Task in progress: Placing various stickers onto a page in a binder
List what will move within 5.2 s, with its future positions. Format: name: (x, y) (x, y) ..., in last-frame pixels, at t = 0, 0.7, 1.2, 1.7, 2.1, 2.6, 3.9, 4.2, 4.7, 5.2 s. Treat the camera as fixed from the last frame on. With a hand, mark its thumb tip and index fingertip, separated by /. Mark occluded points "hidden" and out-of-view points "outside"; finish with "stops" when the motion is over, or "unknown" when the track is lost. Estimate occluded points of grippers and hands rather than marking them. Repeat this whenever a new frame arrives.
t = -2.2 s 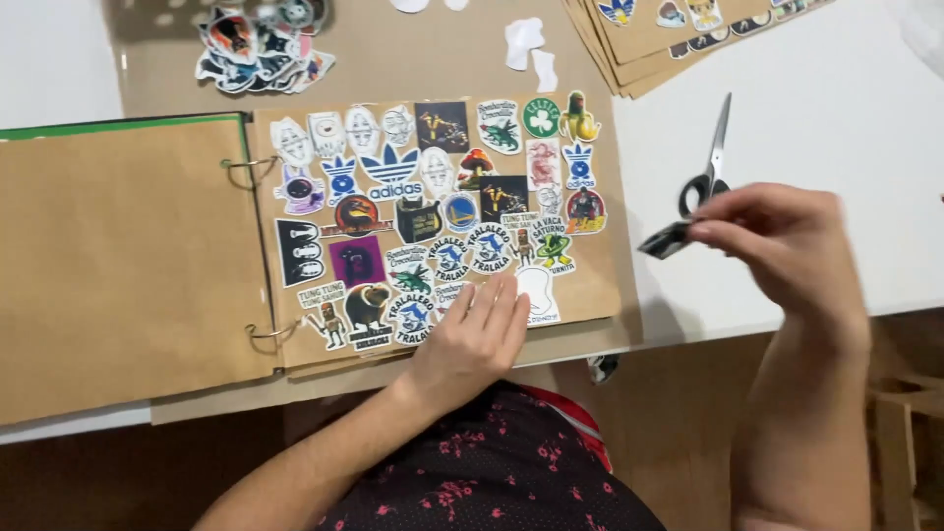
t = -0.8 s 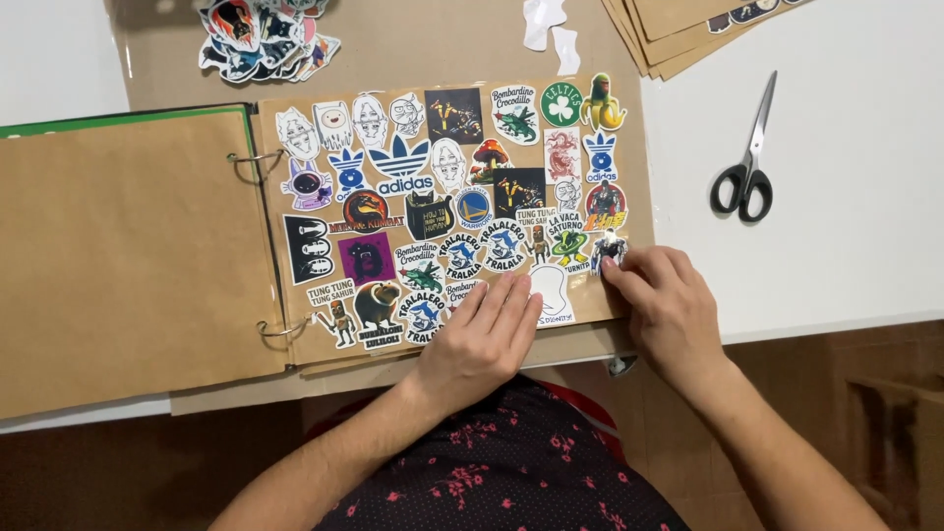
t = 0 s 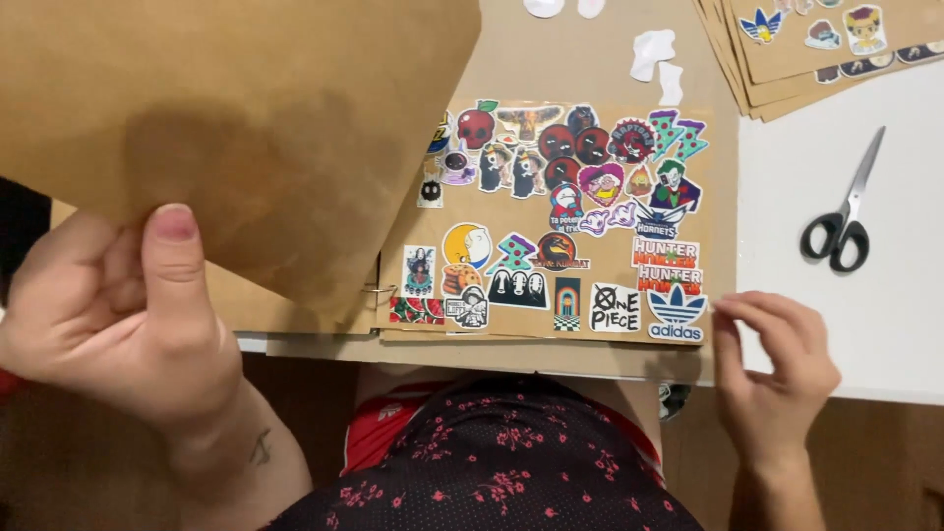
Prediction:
brown binder page with Celtics and Tralalero stickers: (236, 118) (190, 135) (169, 139) (182, 138) (190, 134) (218, 132) (252, 162) (484, 167) (557, 217) (553, 217)
left hand: (172, 197)/(179, 270) (159, 227)/(140, 217) (135, 235)/(126, 242) (115, 273)/(110, 282) (135, 275)/(127, 275) (153, 267)/(148, 362) (137, 275)/(145, 313) (483, 278)/(461, 259) (621, 323)/(619, 314) (623, 320)/(618, 320)
right hand: (720, 309)/(724, 304) (465, 329)/(462, 292) (448, 342)/(447, 299) (417, 218)/(425, 183) (420, 217)/(428, 173) (425, 204)/(436, 170) (461, 212)/(421, 172) (681, 331)/(692, 268) (649, 336)/(699, 282) (689, 335)/(705, 324)

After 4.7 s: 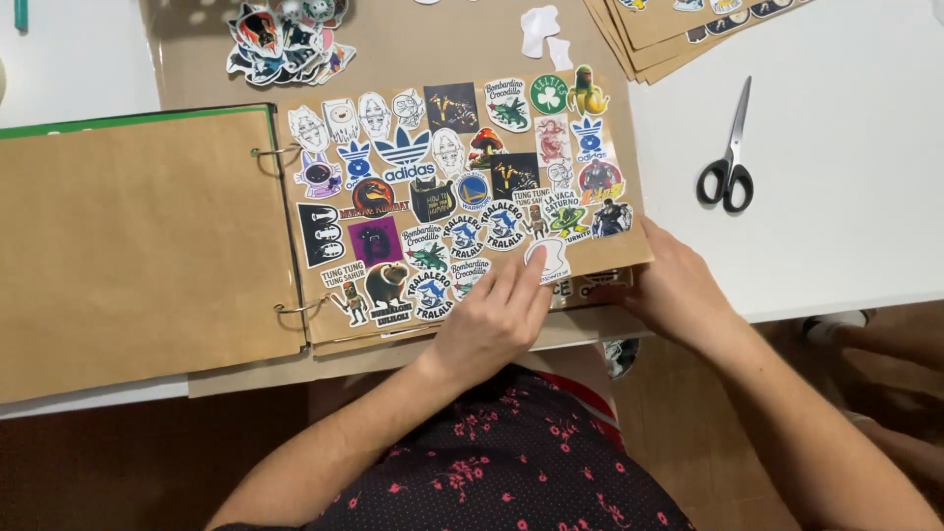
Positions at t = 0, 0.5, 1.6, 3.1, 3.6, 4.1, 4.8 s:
brown binder page with Celtics and Tralalero stickers: (465, 199) (462, 199) (454, 197) (89, 219) (97, 213) (196, 192) (422, 203)
One Piece logo sticker: (561, 291) (561, 291) (561, 291) (561, 291) (525, 287) (526, 296) (522, 307)
left hand: (541, 288)/(538, 280) (543, 285)/(539, 285) (538, 297)/(564, 269) (120, 332)/outside (183, 319)/(32, 332) (286, 303)/(186, 303) (431, 275)/(485, 275)
right hand: (569, 294)/(603, 233) (606, 285)/(618, 271) (627, 300)/(617, 296) (571, 287)/(575, 275) (522, 308)/(524, 262) (538, 287)/(544, 285) (546, 304)/(548, 304)

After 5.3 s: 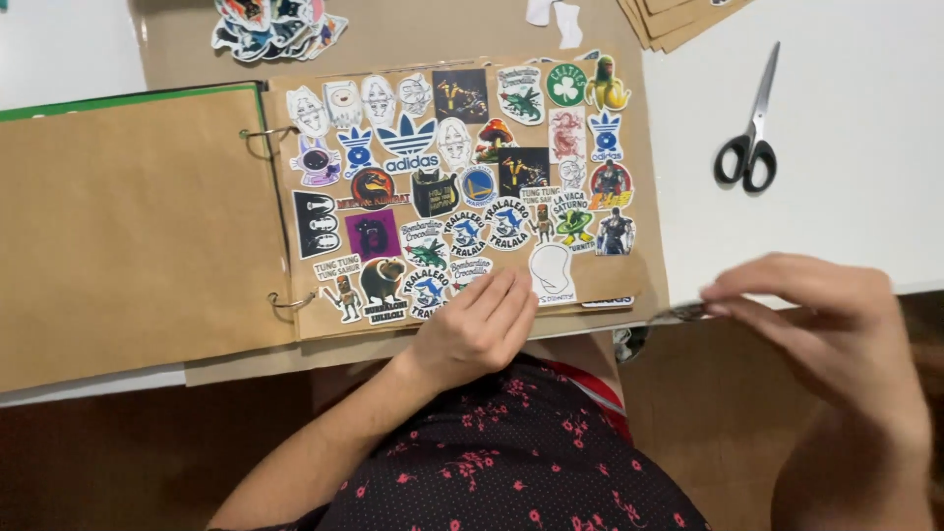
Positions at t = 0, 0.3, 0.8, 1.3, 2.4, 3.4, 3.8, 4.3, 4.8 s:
brown binder page with Celtics and Tralalero stickers: (460, 195) (460, 191) (460, 191) (460, 191) (460, 191) (264, 87) (18, 238) (104, 235) (104, 235)
One Piece logo sticker: (679, 313) (614, 279) (606, 273) (608, 279) hidden hidden hidden hidden hidden
left hand: (529, 310)/(534, 294) (538, 313)/(542, 292) (584, 339)/(587, 285) (614, 354)/(595, 288) (560, 232)/(524, 150) (247, 237)/(227, 242) (1, 377)/(9, 416) (20, 369)/(68, 423) (339, 191)/(335, 183)
right hand: (719, 311)/(710, 299) (622, 274)/(620, 232) (608, 267)/(614, 236) (628, 277)/(614, 263) (534, 242)/(568, 153) (695, 259)/(713, 203) (623, 254)/(645, 205) (572, 302)/(566, 270) (561, 295)/(558, 262)

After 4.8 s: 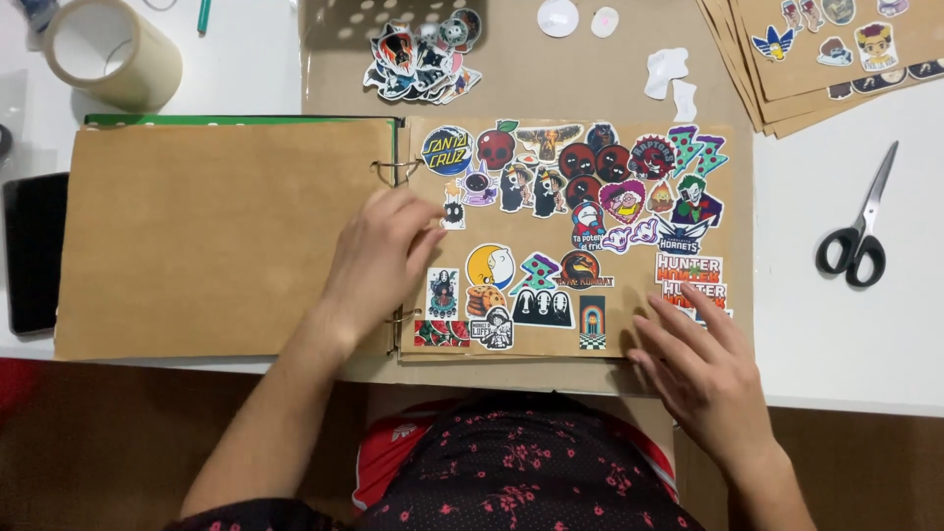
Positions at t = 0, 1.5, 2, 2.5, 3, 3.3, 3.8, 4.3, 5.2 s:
cookie stack sticker: (485, 301) (485, 301) (488, 288) (490, 274) (428, 200) (454, 198) (487, 220) stops
left hand: (442, 232)/(439, 224) (443, 307)/(446, 274) (477, 333)/(483, 241) (475, 343)/(475, 250) (457, 286)/(437, 238) (459, 287)/(444, 241) (457, 293)/(475, 241) (475, 287)/(480, 242) (543, 331)/(527, 230)
right hand: (634, 355)/(636, 323) (495, 275)/(495, 240) (487, 308)/(492, 280) (496, 280)/(493, 270) (437, 199)/(439, 158) (464, 199)/(462, 172) (493, 218)/(500, 183) (492, 223)/(503, 194) (545, 281)/(557, 266)

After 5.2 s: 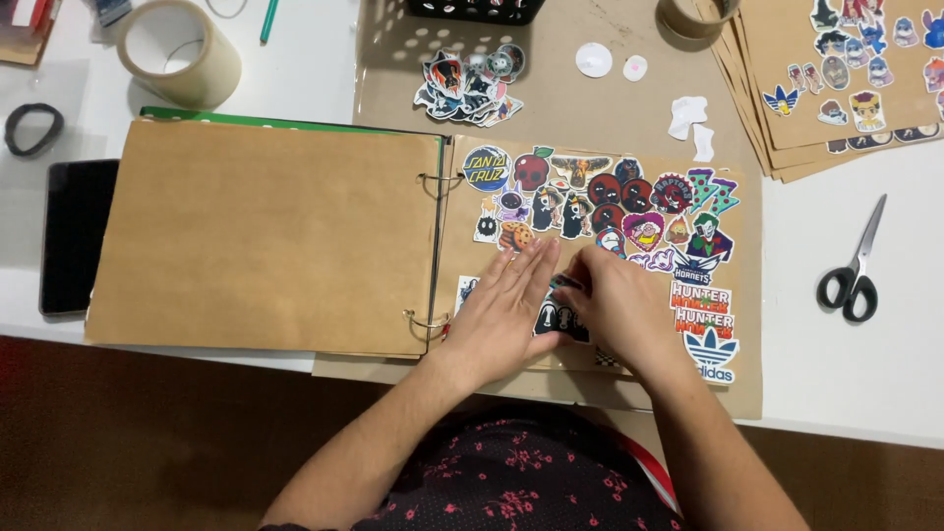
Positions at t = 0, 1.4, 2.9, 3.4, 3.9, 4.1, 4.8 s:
teal lightning pizza sticker: (565, 282) (551, 239) (465, 219) (473, 219) (470, 258) (472, 252) (535, 231)
left hand: (560, 342)/(555, 245) (567, 335)/(540, 262) (529, 318)/(482, 254) (474, 260)/(440, 226) (465, 267)/(465, 259) (467, 261)/(469, 253) (521, 240)/(525, 230)
right hand: (566, 294)/(577, 282) (555, 246)/(561, 229) (465, 215)/(467, 199) (471, 214)/(472, 196) (493, 199)/(497, 192) (503, 238)/(506, 231) (556, 239)/(559, 206)

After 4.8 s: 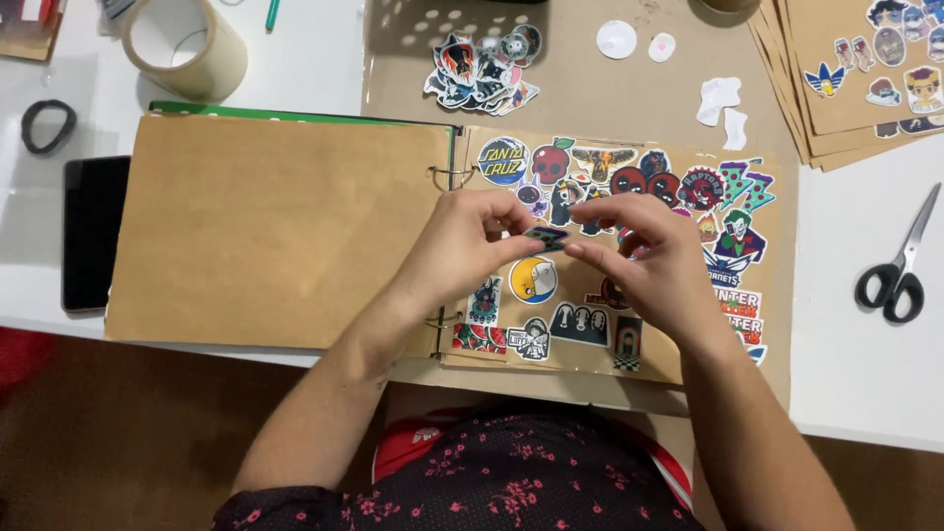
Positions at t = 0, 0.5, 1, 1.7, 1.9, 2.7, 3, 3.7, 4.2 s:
teal lightning pizza sticker: (546, 236) (574, 236) (562, 246) (563, 254) stops
rainbow doorway sticker: (627, 342) (627, 342) (627, 342) (627, 342) (627, 342) (621, 347) (626, 357) (469, 217) (466, 216)
left hand: (530, 246)/(535, 235) (552, 290)/(549, 262) (551, 290)/(553, 252) (567, 297)/(570, 244) (563, 297)/(559, 257) (631, 379)/(646, 286) (622, 377)/(643, 284) (518, 305)/(481, 255) (522, 304)/(475, 240)
right hand: (568, 245)/(571, 210) (591, 235)/(591, 226) (581, 239)/(581, 229) (757, 206)/(775, 195) (828, 276)/(838, 274) (631, 344)/(631, 331) (640, 354)/(633, 346) (481, 214)/(478, 181) (482, 211)/(483, 177)

